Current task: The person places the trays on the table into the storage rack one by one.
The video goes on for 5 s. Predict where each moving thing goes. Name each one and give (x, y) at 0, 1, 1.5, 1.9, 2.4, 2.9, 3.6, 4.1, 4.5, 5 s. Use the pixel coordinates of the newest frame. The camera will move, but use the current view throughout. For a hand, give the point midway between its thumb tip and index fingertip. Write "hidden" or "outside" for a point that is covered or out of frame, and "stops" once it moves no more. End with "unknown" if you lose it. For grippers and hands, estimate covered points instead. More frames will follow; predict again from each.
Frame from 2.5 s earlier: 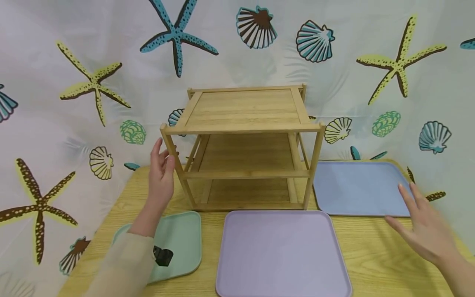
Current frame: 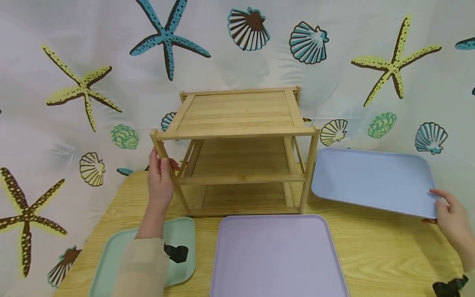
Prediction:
blue tray: (373, 181) (372, 139) (372, 106) (332, 101) (297, 110) (284, 110) (277, 109) (255, 109) (241, 108) (237, 107)

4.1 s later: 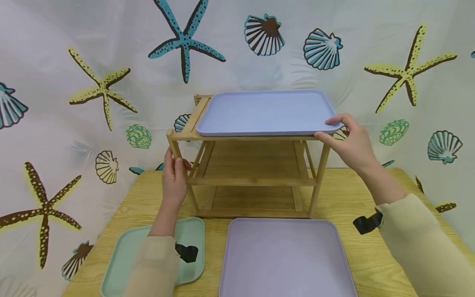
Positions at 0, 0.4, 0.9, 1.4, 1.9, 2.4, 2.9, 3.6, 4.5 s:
blue tray: (268, 112) (254, 111) stops
purple tray: (286, 261) (286, 261) (286, 261) (286, 261) (286, 261) (286, 261) (290, 262) (287, 263) (281, 242)
right hand: (301, 131) (286, 130) (283, 128) (319, 155) (323, 226) (318, 253) (320, 251) (321, 249) (325, 228)

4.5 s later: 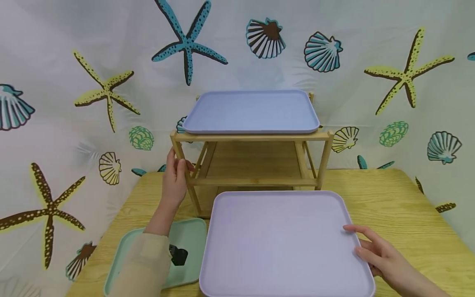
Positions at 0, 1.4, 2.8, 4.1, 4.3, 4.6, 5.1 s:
purple tray: (284, 241) (256, 195) (254, 176) (252, 157) stops
right hand: (326, 228) (293, 191) (287, 202) (280, 175) (279, 174) (279, 172) (259, 194)

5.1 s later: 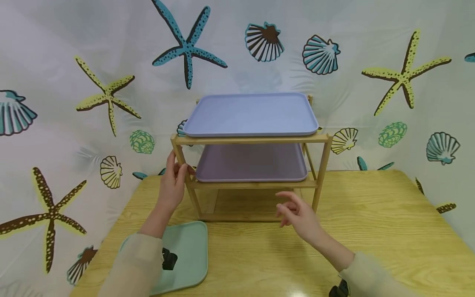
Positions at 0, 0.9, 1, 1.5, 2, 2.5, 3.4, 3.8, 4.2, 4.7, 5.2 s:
small green tray: (160, 257) (160, 257) (160, 257) (178, 259) (185, 260) (185, 260) (192, 261) (202, 255) (220, 245) (249, 237) (262, 221)
right hand: (259, 195) (197, 244) (197, 245) (208, 243) (216, 238) (215, 240) (221, 228) (231, 223) (250, 219) (276, 219) (287, 212)

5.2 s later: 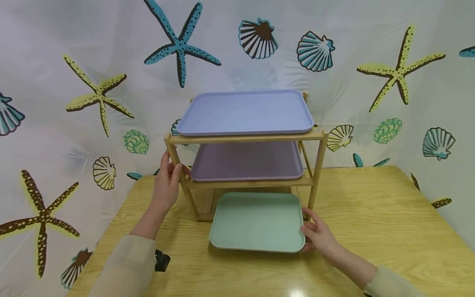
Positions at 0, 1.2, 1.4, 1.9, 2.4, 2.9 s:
small green tray: (258, 220) (256, 211) (256, 211) (252, 199) (251, 195) (251, 195)
right hand: (283, 210) (273, 216) (272, 218) (265, 208) (262, 203) unknown

